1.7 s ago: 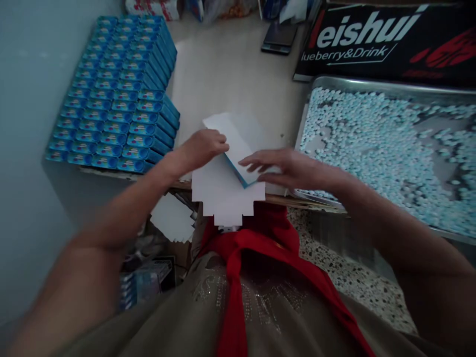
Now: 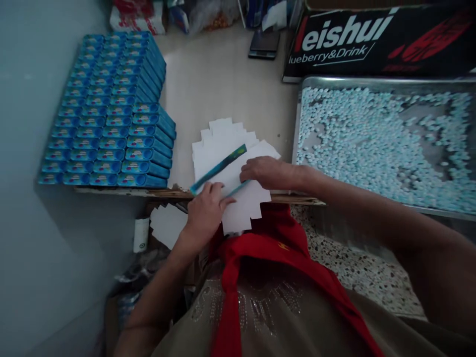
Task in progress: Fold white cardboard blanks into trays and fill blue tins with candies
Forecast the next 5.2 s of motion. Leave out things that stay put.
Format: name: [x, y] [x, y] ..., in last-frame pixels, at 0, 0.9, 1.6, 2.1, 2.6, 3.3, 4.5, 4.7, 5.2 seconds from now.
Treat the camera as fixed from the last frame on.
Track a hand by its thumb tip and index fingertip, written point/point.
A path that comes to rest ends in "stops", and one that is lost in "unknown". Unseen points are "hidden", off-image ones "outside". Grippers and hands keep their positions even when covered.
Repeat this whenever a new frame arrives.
white and teal cardboard tray blank: [232, 173] [235, 190] [238, 196] [240, 190] [241, 189] [238, 192] [227, 199] [228, 196] [242, 89]
left hand: [228, 189]/[221, 187] [217, 161]/[218, 152] [233, 169]/[233, 165] [225, 154]/[224, 163] [231, 146]/[230, 146] [220, 156]/[226, 156] [230, 164]/[232, 167] [227, 160]/[231, 161] [216, 148]/[206, 132]
right hand: [253, 175]/[244, 183] [248, 163]/[244, 155] [247, 164]/[242, 163] [250, 163]/[242, 163] [252, 165]/[249, 150] [246, 170]/[244, 145] [239, 166]/[239, 171] [234, 160]/[233, 167] [269, 84]/[276, 100]

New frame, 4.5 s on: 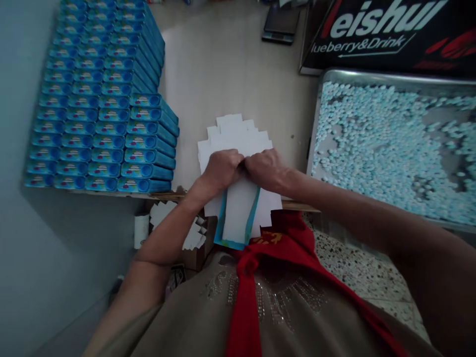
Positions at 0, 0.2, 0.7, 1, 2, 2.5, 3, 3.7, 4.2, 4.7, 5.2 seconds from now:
white and teal cardboard tray blank: [239, 206] [240, 203] [259, 85] [251, 51] stops
white and teal cardboard tray blank: hidden hidden [240, 181] [241, 183] [240, 184] [244, 183] [245, 182] [243, 185] [245, 187] [250, 188] [259, 183]
left hand: [242, 169]/[244, 172] [239, 164]/[243, 165] [227, 151]/[217, 132] [235, 152]/[225, 129] [219, 141]/[220, 143] [224, 135]/[219, 140] [229, 134]/[225, 127] [211, 163]/[212, 146] [216, 165]/[219, 144] [229, 150]/[228, 146] [238, 140]/[229, 134]
right hand: [251, 171]/[251, 176] [247, 165]/[246, 172] [291, 82]/[296, 100] [255, 142]/[258, 126] [260, 153]/[256, 134] [259, 142]/[261, 122] [262, 129]/[265, 127] [274, 154]/[269, 135] [255, 149]/[254, 150] [257, 147]/[247, 147] [264, 146]/[257, 126]

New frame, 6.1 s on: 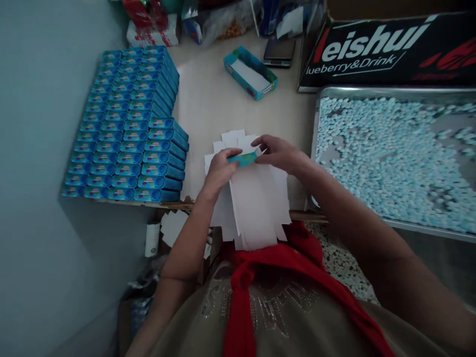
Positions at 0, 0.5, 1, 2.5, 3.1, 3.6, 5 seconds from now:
white and teal cardboard tray blank: [257, 200] [256, 198] [235, 167] [238, 172] [243, 170] [249, 174] [247, 166]
left hand: [238, 163]/[243, 154] [238, 152]/[229, 156] [238, 165]/[233, 157] [252, 186]/[240, 185] [230, 186]/[231, 186] [241, 159]/[236, 167] [218, 163]/[221, 161]

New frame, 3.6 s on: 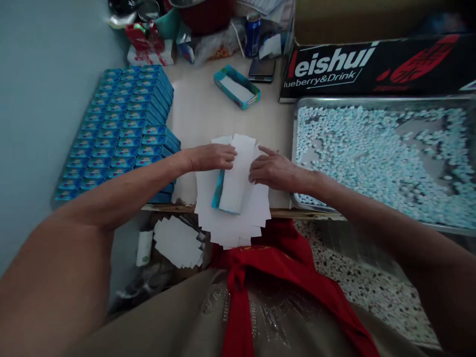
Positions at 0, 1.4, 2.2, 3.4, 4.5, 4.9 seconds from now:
white and teal cardboard tray blank: [237, 175] [236, 168] [232, 170] [232, 173] [243, 191] [242, 201]
left hand: [229, 161]/[225, 168] [208, 165]/[211, 164] [222, 172]/[220, 177] [224, 184]/[216, 186] [232, 173]/[235, 156] [226, 176]/[231, 167]
right hand: [254, 180]/[249, 184] [236, 154]/[236, 155] [244, 168]/[242, 171] [237, 186]/[238, 183] [255, 169]/[271, 146] [253, 173]/[245, 168]

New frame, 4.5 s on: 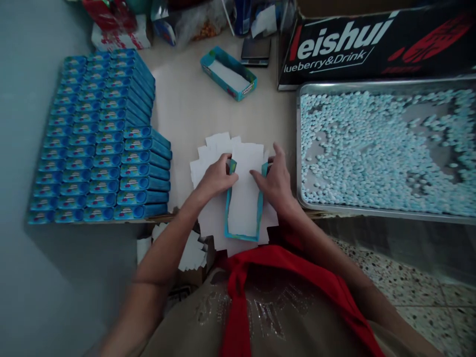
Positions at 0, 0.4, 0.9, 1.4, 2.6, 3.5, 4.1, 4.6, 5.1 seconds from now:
white and teal cardboard tray blank: [245, 195] [245, 208] [249, 215] [251, 218] [246, 210] [220, 188] [235, 102] [230, 51] [230, 51]
white cardboard tray blank: hidden hidden hidden hidden hidden hidden [231, 198] [231, 193] [237, 182]
left hand: [232, 177]/[233, 157] [226, 182]/[230, 170] [226, 180]/[234, 181] [218, 183]/[224, 188] [226, 176]/[226, 176] [219, 210]/[222, 209] [206, 165]/[198, 156] [215, 156]/[211, 146] [183, 141]/[180, 131]
right hand: [257, 171]/[272, 145] [255, 176]/[245, 170] [250, 180]/[245, 175] [248, 184]/[246, 173] unknown

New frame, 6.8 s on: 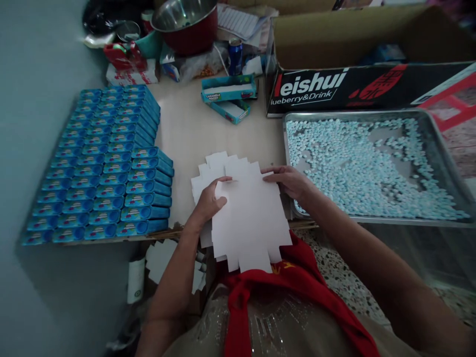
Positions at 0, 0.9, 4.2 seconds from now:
left hand: [224, 201]/[232, 179] [225, 188]/[229, 181] [228, 181]/[227, 173]
right hand: [263, 181]/[262, 176] [255, 179]/[246, 183] [238, 175]/[238, 168]

